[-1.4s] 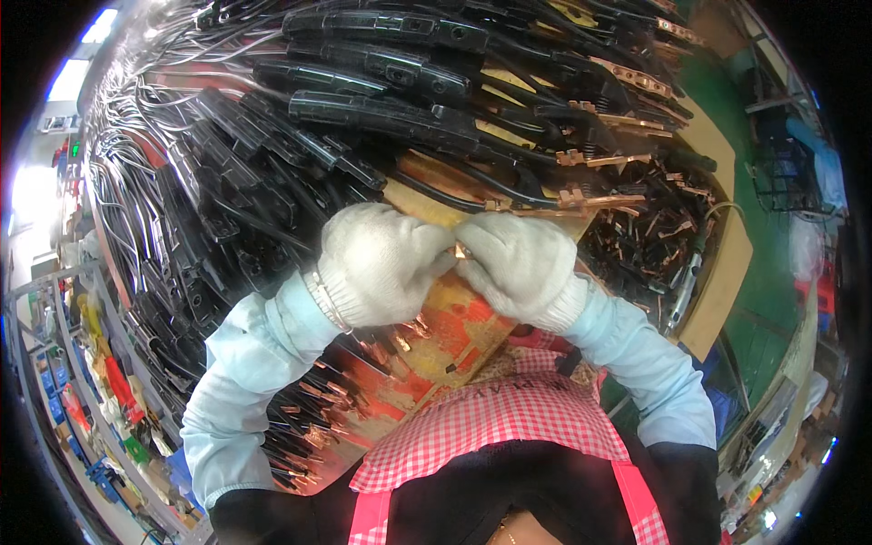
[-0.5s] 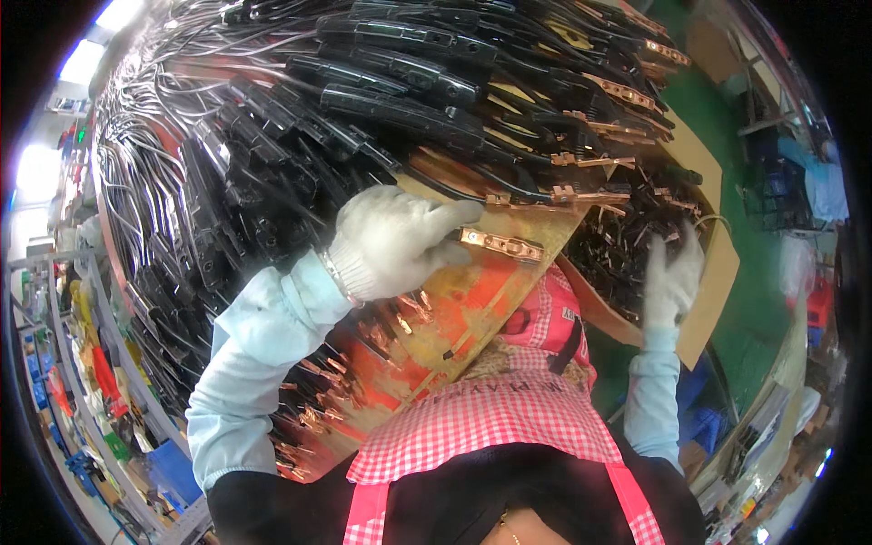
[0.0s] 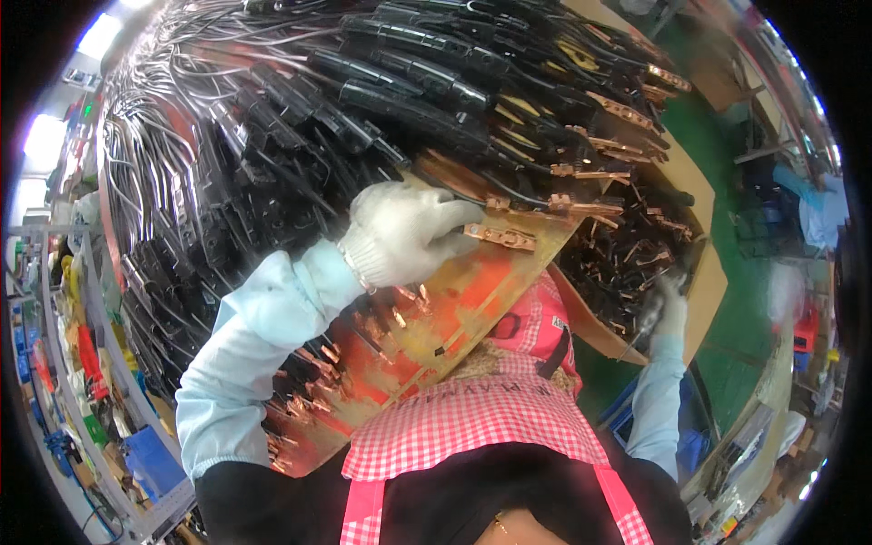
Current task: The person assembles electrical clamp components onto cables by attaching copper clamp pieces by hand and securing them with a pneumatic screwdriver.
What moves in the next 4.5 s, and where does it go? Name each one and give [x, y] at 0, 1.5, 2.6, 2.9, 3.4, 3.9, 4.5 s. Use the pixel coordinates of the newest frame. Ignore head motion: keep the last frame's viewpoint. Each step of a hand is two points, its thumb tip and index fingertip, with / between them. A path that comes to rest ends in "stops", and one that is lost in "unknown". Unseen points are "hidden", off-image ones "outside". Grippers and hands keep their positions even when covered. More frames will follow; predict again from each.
silver pneumatic screwdriver: [655, 305] [540, 183] [679, 270] [666, 293] stops
copper and black clamp: [500, 236] [502, 243] [509, 213] [536, 204] [510, 231] stops
black cable with plastic housing: [352, 132] [373, 145] [422, 115] [416, 104] [381, 141] stops
black cable with plastic housing: hidden hidden hidden hidden hidden [310, 177] [346, 188]
left hand: [461, 243]/[468, 216] [443, 253]/[456, 239] [484, 222]/[497, 186] [506, 217]/[524, 176] [425, 254]/[435, 235] [345, 278]/[349, 256] [456, 283]/[458, 263]
right hand: [663, 277]/[657, 282] [555, 223]/[572, 147] [647, 276]/[669, 268] [580, 248]/[581, 229] [568, 247]/[571, 243] [623, 247]/[625, 235] [579, 320]/[575, 272]

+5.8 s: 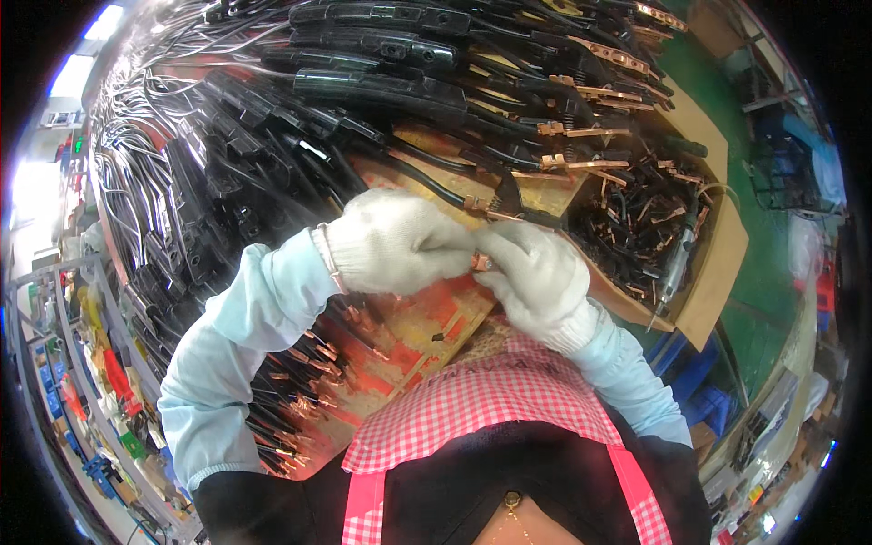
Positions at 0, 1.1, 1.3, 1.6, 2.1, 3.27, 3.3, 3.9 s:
silver pneumatic screwdriver: [677, 262] [677, 262] [677, 262] [677, 262] [686, 240] [693, 214] [691, 214] [655, 248]
copper and black clamp: [485, 262] [469, 254] [467, 252] [470, 255] [515, 253] [514, 235] stops
black cable with plastic housing: [316, 184] [283, 213] [280, 210] [296, 185] [319, 165] [329, 161] [328, 164] [345, 160]
left hand: [455, 268]/[456, 258] [438, 264]/[430, 245] [427, 264]/[416, 243] [436, 265]/[416, 252] [475, 267]/[481, 224] [475, 246]/[471, 226] stops
right hand: [485, 275]/[482, 240] [470, 265]/[475, 237] [466, 263]/[473, 238] [468, 265]/[472, 240] [669, 238]/[703, 224] [591, 213]/[613, 196] [588, 215]/[606, 201] [580, 252]/[597, 174]

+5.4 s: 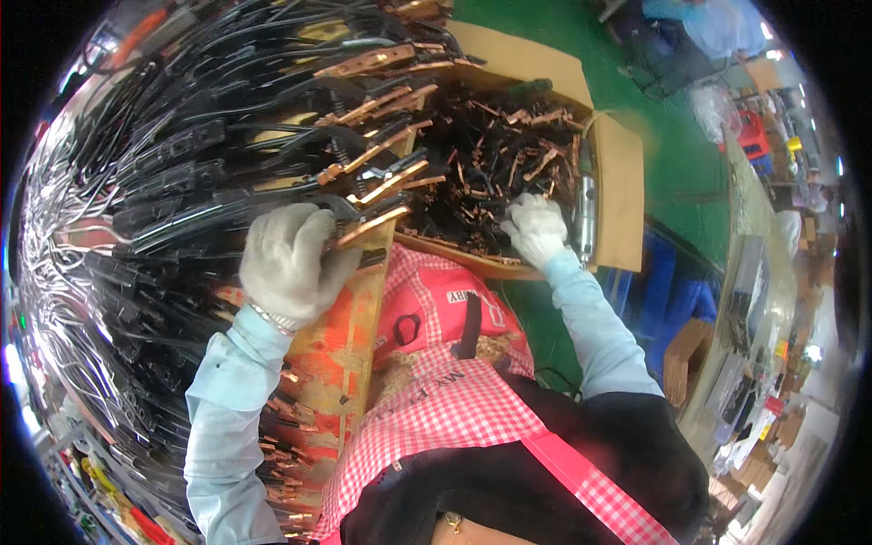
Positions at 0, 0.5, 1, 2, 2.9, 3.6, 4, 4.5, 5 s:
copper and black clamp: [365, 222] [361, 246] stops
copper and black clamp: hidden hidden [337, 317] [329, 295] [367, 346] [323, 316] [319, 325] [309, 323] [308, 321]
black cable with plastic housing: [191, 222] [184, 260] stops
black cable with plastic housing: hidden hidden [170, 349] [173, 308] [180, 316] [179, 317] [178, 318] [179, 330] [182, 329]
left hand: [343, 249]/[329, 215] [382, 354]/[384, 343] [251, 391]/[242, 388] [276, 337]/[268, 318] [296, 324]/[299, 306] [296, 333]/[303, 323] [296, 342]/[299, 338] [286, 349]/[279, 331] [290, 347]/[284, 336]
right hand: [504, 227]/[512, 216] [568, 160]/[542, 159] [358, 337]/[339, 303] [343, 313]/[324, 281] [368, 321]/[359, 303] [326, 332]/[310, 303] [336, 334]/[308, 309] [317, 333]/[297, 308] [314, 334]/[297, 309]

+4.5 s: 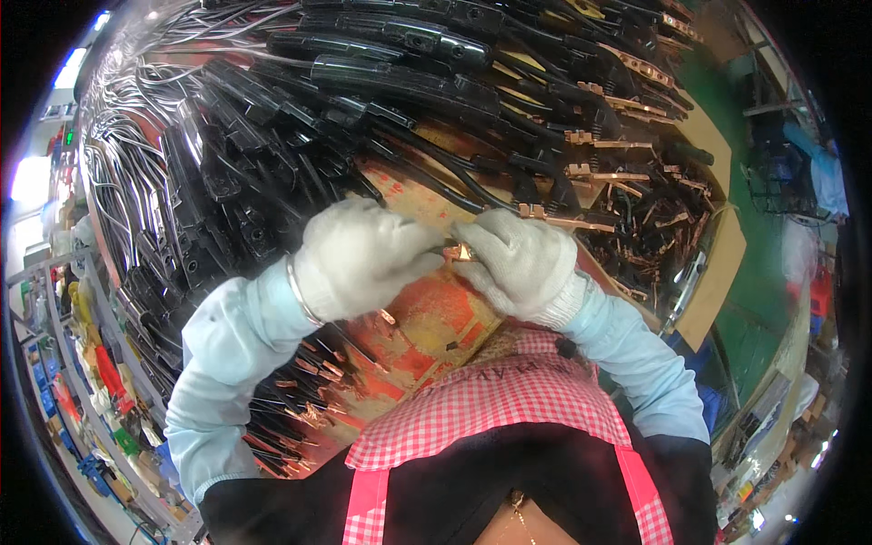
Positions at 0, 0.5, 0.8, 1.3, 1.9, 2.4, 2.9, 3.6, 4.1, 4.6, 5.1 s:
silver pneumatic screwdriver: [685, 290] [685, 290] [685, 290] [685, 290] [685, 290] [691, 273] [709, 259] [711, 232] [685, 238] [671, 290] [713, 232]
copper and black clamp: [462, 252] [461, 249] [462, 248] [462, 255] [467, 258] [508, 254] [515, 236] [509, 235] [505, 236] [507, 237] [519, 251]
black cable with plastic housing: [297, 184] [299, 185] [298, 185] [300, 174] [302, 169] [293, 191] [292, 188] [300, 185] [302, 196] [316, 180] [308, 183]
left hand: [419, 265]/[420, 244] [422, 265]/[421, 250] [424, 264]/[423, 249] [433, 269]/[416, 263] [430, 269]/[425, 260] [465, 270]/[468, 232] [478, 248]/[474, 214] [470, 252]/[460, 223] [472, 256]/[464, 232] [465, 254]/[475, 230] [468, 249]/[471, 228]
right hand: [463, 266]/[462, 231] [460, 265]/[460, 232] [459, 266]/[458, 229] [459, 275]/[461, 244] [462, 276]/[467, 248] [674, 278]/[701, 269] [718, 242]/[705, 229] [610, 208]/[613, 150] [612, 225]/[630, 151] [570, 244]/[592, 174] [621, 211]/[644, 150]

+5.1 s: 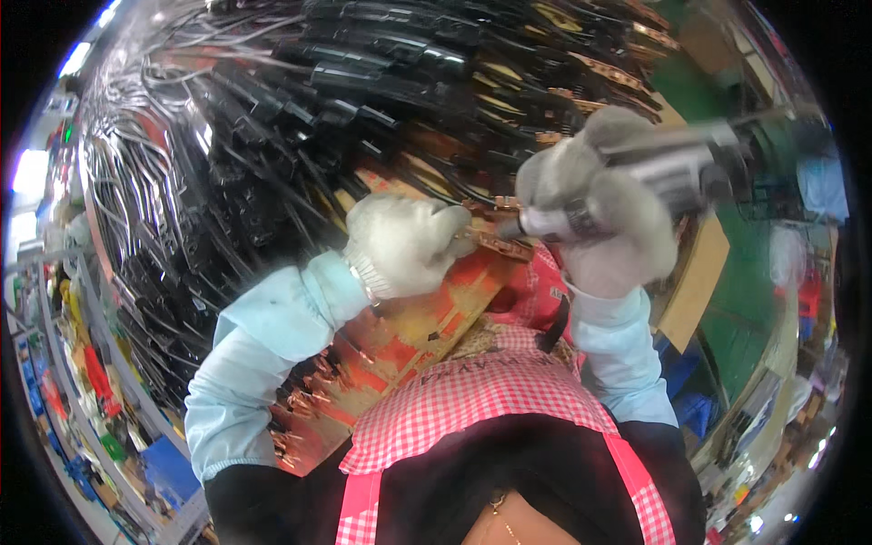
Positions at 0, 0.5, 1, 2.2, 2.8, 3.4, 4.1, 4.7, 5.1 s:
silver pneumatic screwdriver: [654, 181] [667, 259] [661, 272] stops
copper and black clamp: [496, 243] [527, 169] [522, 214] hidden [519, 198] [506, 199] stops
copper and black clamp: hidden hidden hidden hidden hidden [594, 258] [476, 256] [456, 255] [449, 262]
black cable with plastic housing: [302, 177] [336, 123] hidden hidden hidden [299, 122] stops
left hand: [449, 243]/[452, 223] [458, 172]/[461, 140] [449, 221]/[451, 181] [480, 209]/[472, 158] [447, 204]/[466, 167] [392, 301]/[405, 280] [376, 205]/[369, 200] [419, 254]/[434, 240] [422, 261]/[415, 254]
right hand: [583, 189]/[601, 134] [649, 262]/[668, 263] [583, 259]/[591, 254] [524, 217]/[525, 214] [520, 225]/[519, 220] [563, 263]/[564, 214] [486, 266]/[486, 229] [455, 271]/[455, 233] [453, 275]/[447, 233]

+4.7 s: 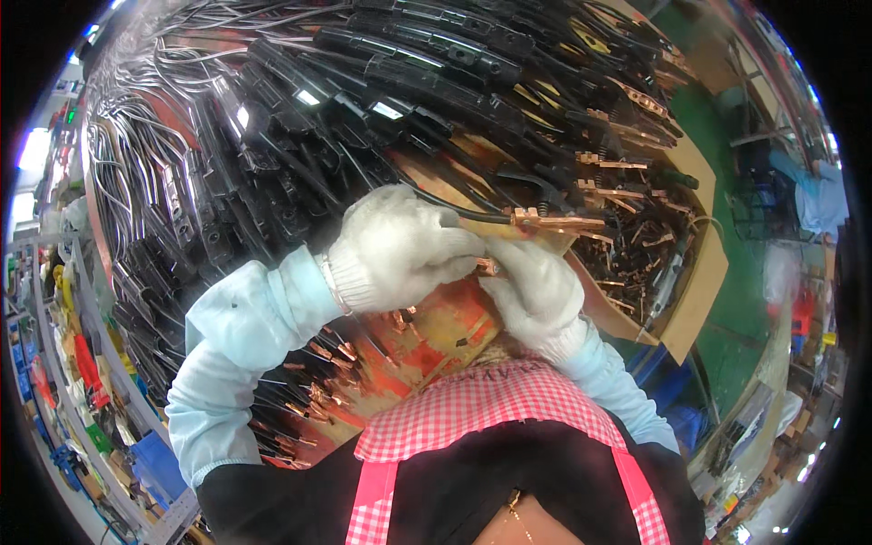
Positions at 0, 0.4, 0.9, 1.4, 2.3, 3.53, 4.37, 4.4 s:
silver pneumatic screwdriver: [668, 282] [668, 282] [668, 282] [668, 282] [668, 282] [685, 229] [682, 260] [681, 259]
copper and black clamp: [489, 266] [484, 272] [473, 264] [473, 260] [473, 253] [505, 256] [494, 250] [494, 250]
black cable with plastic housing: [293, 170] [292, 168] [275, 178] [279, 178] [287, 157] [295, 167] stops
left hand: [454, 263]/[469, 250] [459, 270]/[450, 263] [460, 259]/[443, 260] [468, 250]/[457, 248] [459, 281]/[452, 244] [458, 259]/[457, 238] stops
right hand: [487, 281]/[490, 244] [484, 285]/[483, 244] [485, 273]/[471, 237] [484, 267]/[476, 246] [473, 269]/[474, 237] [664, 216]/[659, 152] [585, 252]/[629, 179] [587, 254]/[628, 179]

